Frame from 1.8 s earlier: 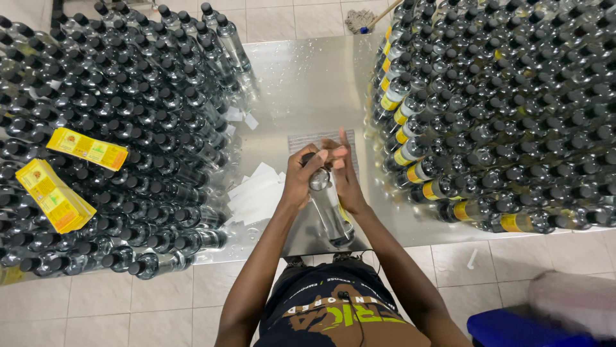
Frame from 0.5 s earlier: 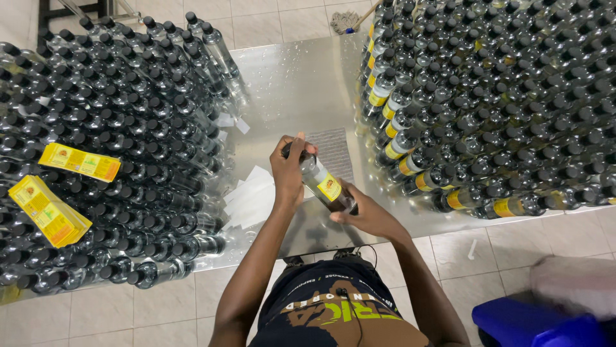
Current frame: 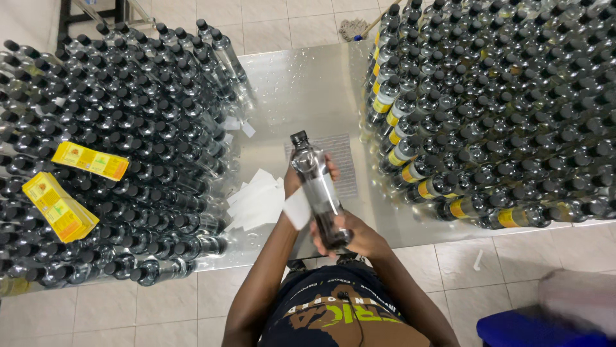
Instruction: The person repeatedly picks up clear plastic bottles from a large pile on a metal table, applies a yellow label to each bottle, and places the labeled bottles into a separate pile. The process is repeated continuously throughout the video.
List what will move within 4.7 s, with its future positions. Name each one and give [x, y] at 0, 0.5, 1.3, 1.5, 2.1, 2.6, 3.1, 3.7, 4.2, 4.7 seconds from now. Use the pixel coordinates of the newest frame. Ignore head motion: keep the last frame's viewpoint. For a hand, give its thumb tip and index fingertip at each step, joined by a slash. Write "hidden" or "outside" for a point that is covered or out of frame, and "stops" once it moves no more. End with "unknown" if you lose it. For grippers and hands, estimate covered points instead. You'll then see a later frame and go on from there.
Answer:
clear plastic bottle with black cap: [319, 191] [306, 179] [371, 192] [412, 223] [443, 207] stops
clear plastic bottle with black cap: hidden hidden hidden hidden hidden hidden [204, 222] [251, 192] [323, 172] [310, 162]
yellow label: hidden hidden hidden hidden hidden hidden hidden [99, 156] [172, 164] [292, 167]
left hand: [300, 148]/[325, 150] [296, 139]/[309, 151] [350, 173]/[358, 172] [394, 211]/[404, 202] [341, 206]/[348, 201] [237, 205]/[242, 198] [99, 209]/[92, 194] [132, 175]/[131, 171] [146, 172]/[135, 170] [275, 174]/[271, 167]
right hand: [337, 221]/[314, 231] [306, 211]/[325, 203] [350, 219]/[372, 200] [379, 234]/[402, 221] [417, 212]/[444, 218] [375, 217]/[390, 215] [226, 222]/[206, 205] [250, 208]/[259, 193] [317, 172]/[337, 175] [295, 177]/[298, 154]

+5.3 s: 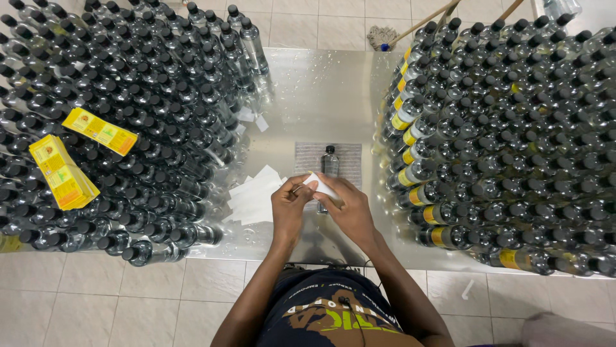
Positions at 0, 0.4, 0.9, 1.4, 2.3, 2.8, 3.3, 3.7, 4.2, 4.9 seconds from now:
yellow label: [321, 185] [330, 201] [328, 171] [321, 203] [321, 198] [318, 202] [324, 194] [321, 202] [314, 200] [332, 188]
white label backing paper: hidden hidden hidden hidden hidden hidden hidden hidden [286, 194] [259, 199]
left hand: [314, 184]/[311, 176] [314, 186]/[307, 164] [309, 192]/[307, 186] [317, 200]/[314, 191] [289, 190]/[290, 176] [312, 190]/[303, 170] [303, 198]/[313, 190] [316, 196]/[323, 191] [275, 187]/[278, 184] [332, 202]/[318, 183]
right hand: [315, 195]/[319, 173] [333, 180]/[334, 164] [347, 188]/[370, 173] [314, 209]/[315, 185] [346, 211]/[345, 209] [330, 197]/[329, 188] [338, 194]/[336, 192] [320, 204]/[320, 198] [327, 199]/[327, 196] [346, 183]/[343, 180]

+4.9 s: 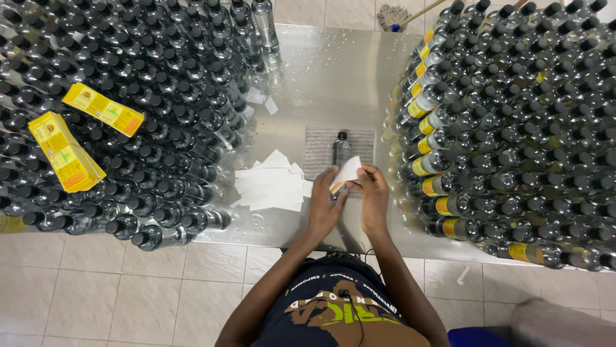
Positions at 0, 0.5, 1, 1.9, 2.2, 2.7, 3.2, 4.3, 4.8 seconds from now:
clear plastic bottle with black cap: [341, 162] [341, 162] [341, 162] [341, 162] [341, 162] [341, 162] [343, 166] [350, 203] [364, 203]
yellow label: [346, 174] [326, 173] [336, 185] [340, 166] [340, 166] [340, 168] [340, 169] [345, 202] [355, 207]
left hand: [344, 189]/[331, 169] [318, 170]/[316, 168] [322, 178]/[321, 179] [329, 162]/[325, 165] [330, 163]/[325, 166] [330, 163]/[326, 166] [333, 163]/[328, 166] [338, 132]/[331, 155] [365, 138]/[359, 162]
right hand: [360, 170]/[357, 167] [347, 198]/[344, 195] [348, 181]/[351, 186] [351, 163]/[355, 168] [351, 164]/[354, 168] [350, 165]/[354, 169] [344, 167]/[354, 169] [378, 198]/[365, 160] [355, 183]/[409, 137]

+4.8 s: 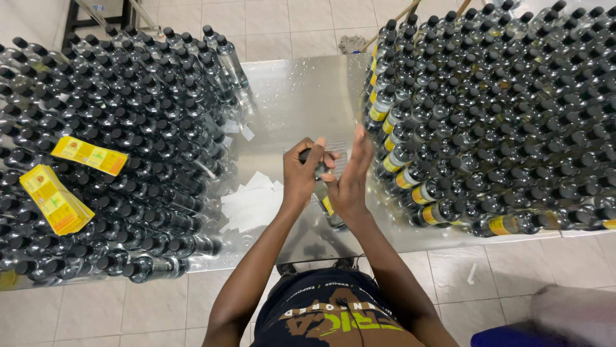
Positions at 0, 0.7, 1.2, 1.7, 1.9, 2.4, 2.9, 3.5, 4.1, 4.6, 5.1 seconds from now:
clear plastic bottle with black cap: [324, 190] [329, 183] [337, 195] [314, 186] [312, 182] [335, 181] [417, 250] [478, 232] [477, 225] hidden hidden
yellow label: [326, 203] [333, 186] [336, 193] [317, 189] [316, 189] [336, 187] [410, 248] [471, 234] [471, 228] hidden hidden
left hand: [323, 140]/[322, 162] [311, 127]/[313, 148] [282, 130]/[309, 137] [287, 144]/[308, 150] [289, 141]/[307, 149] [293, 152]/[323, 153] [378, 202]/[390, 212] [344, 217]/[351, 223] [314, 212]/[320, 213] [231, 225]/[235, 250] [71, 310]/[114, 323]
right hand: [320, 179]/[359, 132] [326, 198]/[338, 174] [360, 213]/[324, 227] [314, 215]/[319, 207] [313, 212]/[329, 199] [326, 211]/[346, 192] [392, 249]/[412, 244] [453, 227]/[479, 234] [451, 229]/[471, 231] [441, 213]/[462, 208] [334, 187]/[324, 199]

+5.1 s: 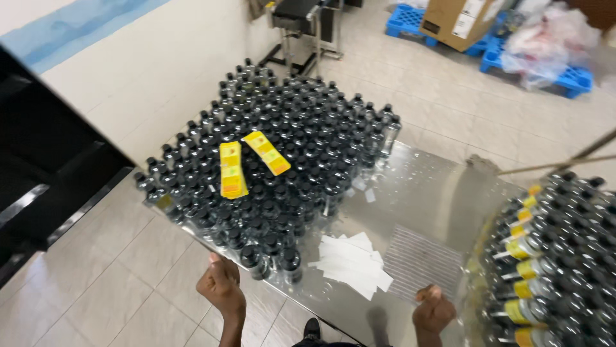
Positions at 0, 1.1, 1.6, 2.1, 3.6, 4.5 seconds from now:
clear plastic bottle with black cap: [292, 265] [346, 262] [422, 264] [426, 260] stops
yellow label: hidden [265, 153] [284, 159] [388, 225] [439, 285] [470, 289]
left hand: [213, 257]/[226, 287] [279, 181]/[278, 166] [277, 164]/[278, 158] [365, 219]/[364, 211] [437, 258]/[429, 238] [465, 302]/[456, 276]
right hand: [439, 291]/[418, 296] [339, 264]/[343, 259] [412, 253]/[434, 266] [406, 249]/[417, 234] [503, 318]/[490, 306] [476, 298]/[475, 291]

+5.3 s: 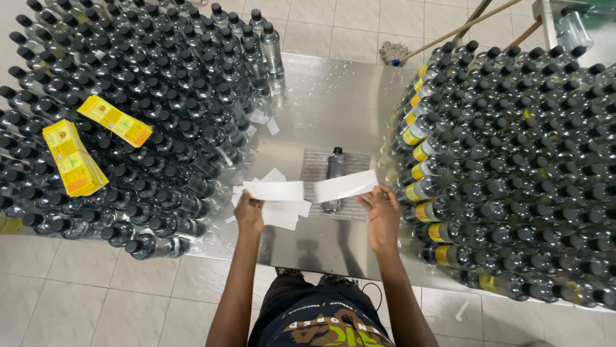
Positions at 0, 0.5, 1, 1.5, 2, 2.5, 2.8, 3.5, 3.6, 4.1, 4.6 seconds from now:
clear plastic bottle with black cap: [334, 179] [334, 179] [334, 179] [334, 179] [334, 179] [334, 179] [334, 179] [334, 178] [335, 178] [330, 176] [294, 203]
yellow label: [346, 186] [328, 173] [308, 189] [332, 198] [332, 183] [333, 182] [331, 181] [333, 182] [333, 182] [328, 179] [300, 202]
white label backing paper: [273, 191] [257, 192] hidden hidden hidden hidden hidden hidden hidden hidden hidden
left hand: [246, 191]/[250, 188] [285, 188]/[300, 194] [300, 188]/[301, 187] [321, 193]/[319, 195] [322, 176]/[318, 181] [325, 176]/[320, 180] [327, 175]/[321, 179] [326, 177]/[321, 180] [325, 177]/[321, 181] [322, 177]/[316, 182] [266, 147]/[288, 137]
right hand: [377, 189]/[375, 186] [346, 183]/[342, 177] [337, 204]/[333, 198] [339, 199]/[340, 201] [339, 179]/[342, 186] [341, 180]/[344, 185] [340, 179]/[344, 184] [340, 179]/[345, 186] [340, 179]/[347, 185] [321, 194]/[361, 189] [317, 223]/[316, 194]

